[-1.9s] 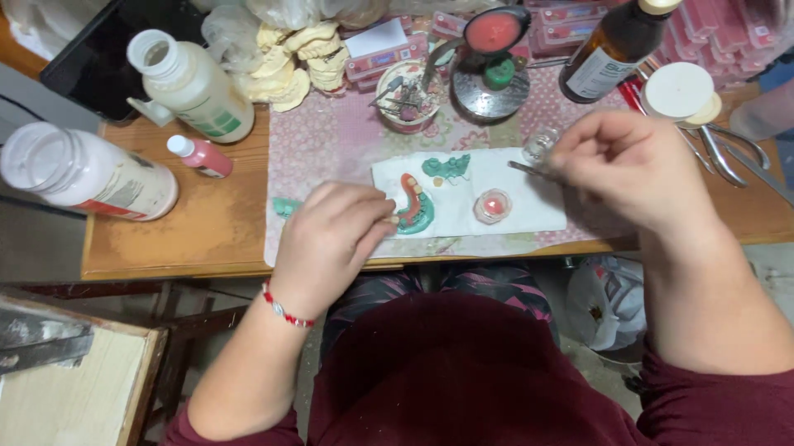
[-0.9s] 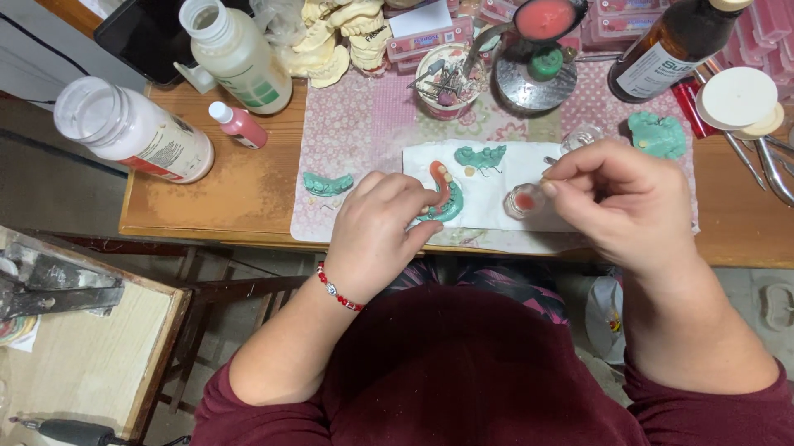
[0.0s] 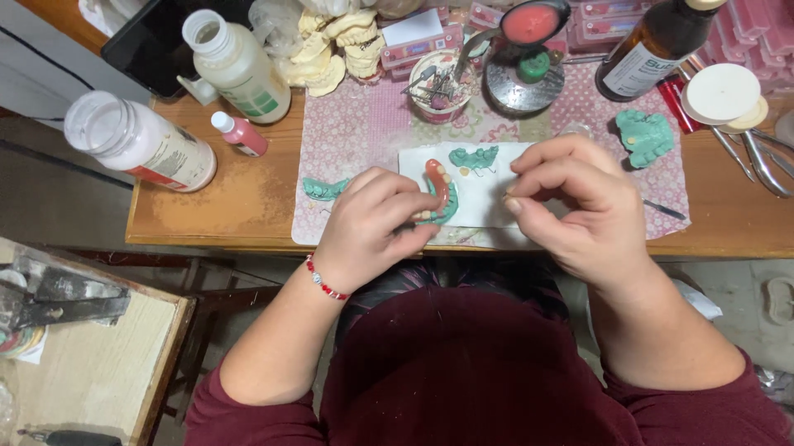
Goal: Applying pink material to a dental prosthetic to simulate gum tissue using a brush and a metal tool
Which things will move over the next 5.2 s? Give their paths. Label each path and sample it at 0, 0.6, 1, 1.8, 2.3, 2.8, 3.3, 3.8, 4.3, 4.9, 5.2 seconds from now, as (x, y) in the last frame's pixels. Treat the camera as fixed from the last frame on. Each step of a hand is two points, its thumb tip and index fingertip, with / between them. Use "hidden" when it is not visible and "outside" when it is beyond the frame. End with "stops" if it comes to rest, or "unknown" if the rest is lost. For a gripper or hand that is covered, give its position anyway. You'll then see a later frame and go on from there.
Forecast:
green dental cast with pink denture: (439, 198) (472, 250) (467, 270) (453, 247) (455, 238) stops
left hand: (441, 223)/(437, 205) (465, 297)/(464, 250) (473, 310)/(474, 273) (465, 277)/(455, 242) (473, 263)/(462, 224) (476, 259)/(463, 218) (477, 259)/(461, 216) (469, 263)/(459, 225) stops
right hand: (509, 196)/(516, 197) (511, 279)/(511, 270) (506, 293)/(506, 292) (515, 260)/(516, 255) (474, 229)/(477, 230) (473, 230)/(476, 231) (470, 230)/(475, 230) (480, 222)/(468, 221) (475, 231)/(469, 235) (472, 236)/(474, 235) (484, 230)/(463, 216)

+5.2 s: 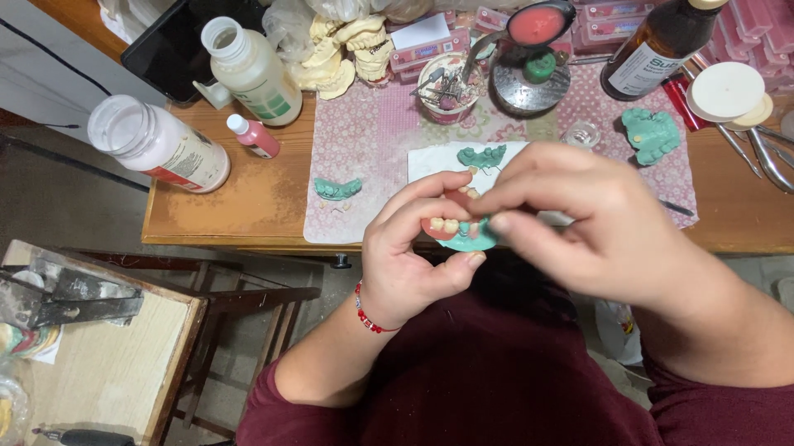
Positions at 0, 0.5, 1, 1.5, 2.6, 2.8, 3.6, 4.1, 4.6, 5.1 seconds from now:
green dental cast with pink denture: (460, 230) (468, 235) (470, 236) (472, 234) (472, 237) (472, 237) (455, 221) (471, 196) (488, 183) (501, 209)
double-ended metal spatula: (620, 186) (620, 186) (620, 186) (620, 186) (620, 186) (620, 186) (621, 180) (722, 178) (687, 130) (671, 193)
left hand: (481, 252)/(464, 217) (466, 262)/(470, 225) (464, 260)/(465, 231) (469, 258)/(471, 217) (472, 260)/(470, 216) (473, 261)/(470, 218) (454, 247)/(454, 212) (473, 220)/(470, 188) (493, 207)/(492, 174) (508, 232)/(507, 199)
right hand: (493, 220)/(472, 207) (617, 198)/(615, 194) (485, 300)/(471, 213) (479, 257)/(474, 217) (479, 256)/(478, 222) (478, 256)/(479, 223) (634, 184)/(634, 172) (703, 180)/(684, 159) (645, 132)/(637, 128) (622, 215)/(658, 187)

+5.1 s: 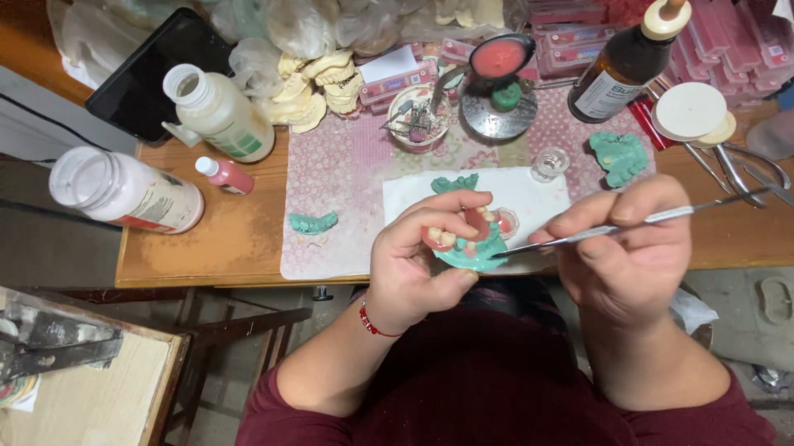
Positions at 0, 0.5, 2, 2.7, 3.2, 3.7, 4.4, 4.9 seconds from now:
green dental cast with pink denture: (468, 245) (467, 256) (459, 254) (458, 254) (450, 250) (453, 251) (458, 244) (479, 273)
double-ended metal spatula: (633, 223) (612, 233) (589, 339) (566, 353) (559, 352) (555, 354) (639, 160) (617, 214)
left hand: (476, 268)/(473, 234) (476, 285)/(472, 246) (477, 281)/(462, 242) (479, 280)/(462, 242) (468, 276)/(452, 238) (471, 278)/(454, 240) (466, 269)/(457, 235) (486, 303)/(484, 269)
right hand: (588, 245)/(622, 216) (566, 256)/(597, 230) (550, 325)/(581, 331) (534, 332)/(565, 350) (532, 335)/(566, 353) (529, 337)/(554, 352) (592, 157)/(601, 155) (576, 247)/(597, 219)

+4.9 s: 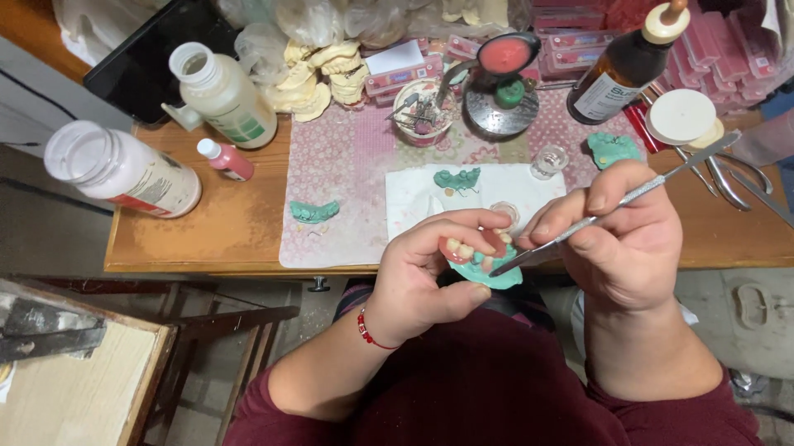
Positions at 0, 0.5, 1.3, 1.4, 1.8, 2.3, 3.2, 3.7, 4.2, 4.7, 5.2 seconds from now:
green dental cast with pink denture: (484, 259) (482, 260) (478, 257) (477, 257) (469, 258) (472, 259) (456, 241) (462, 234) (451, 236) stops
double-ended metal spatula: (620, 202) (638, 239) (631, 310) (637, 309) (622, 263) (627, 274) (678, 177) (652, 255) (556, 330) (547, 332) (558, 334)
left hand: (490, 288)/(489, 254) (491, 290)/(488, 255) (493, 288)/(487, 248) (492, 288)/(486, 248) (484, 289)/(476, 247) (488, 288)/(479, 247) (469, 266)/(457, 234) (476, 257)/(463, 223) (470, 264)/(451, 229) stops
right hand: (578, 235)/(599, 209) (589, 257)/(626, 237) (573, 307)/(626, 309) (583, 309)/(637, 308) (582, 274)/(615, 257) (578, 284)/(615, 271) (613, 160)/(634, 162) (619, 225)/(659, 234) (528, 328)/(553, 320) (521, 328)/(545, 328) (531, 331)/(558, 323)

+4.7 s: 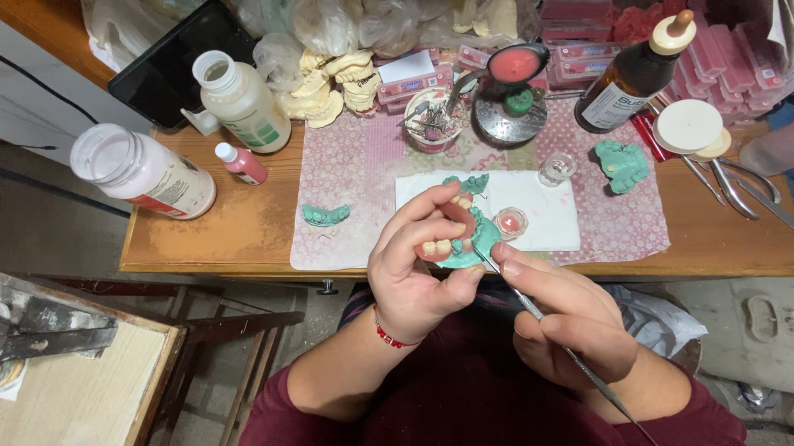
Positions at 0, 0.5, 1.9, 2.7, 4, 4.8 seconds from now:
green dental cast with pink denture: (460, 238) (464, 236) (481, 257) stops
double-ended metal spatula: (555, 332) (566, 334) (636, 284) (633, 296) (641, 310) (640, 301)
left hand: (480, 264)/(460, 230) (479, 265)/(464, 229) (493, 290)/(489, 248) (498, 290)/(489, 251) stops
right hand: (529, 328)/(552, 329) (539, 330)/(566, 323) (594, 298)/(623, 277) (592, 312)/(618, 286) (600, 319)/(627, 300) (603, 310)/(624, 291)

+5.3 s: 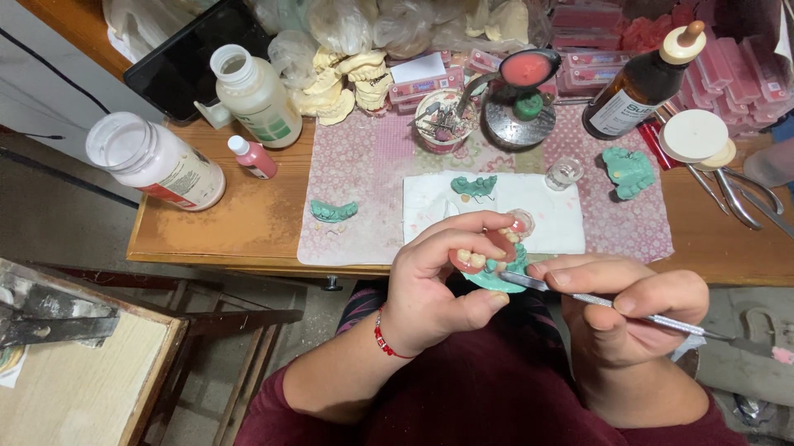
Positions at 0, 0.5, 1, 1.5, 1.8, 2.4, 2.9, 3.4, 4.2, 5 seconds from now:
double-ended metal spatula: (645, 316) (639, 278) (731, 219) (600, 194) (614, 185) (633, 300) (600, 295) (705, 235) (642, 333) (597, 347)
left hand: (508, 294)/(498, 255) (506, 299)/(499, 260) (487, 284)/(483, 247) (498, 278)/(488, 242) (500, 279)/(491, 243) (508, 280)/(503, 246) (513, 282)/(507, 247) (507, 283)/(502, 246) (508, 276)/(497, 239) (506, 280)/(492, 244)
right hand: (603, 321)/(625, 304) (617, 293)/(639, 272) (726, 223)/(726, 219) (578, 182)/(575, 172) (595, 183)/(589, 173) (632, 376)/(611, 331) (585, 364)/(586, 324) (723, 281)/(663, 217) (657, 366)/(615, 320) (612, 382)/(582, 329)

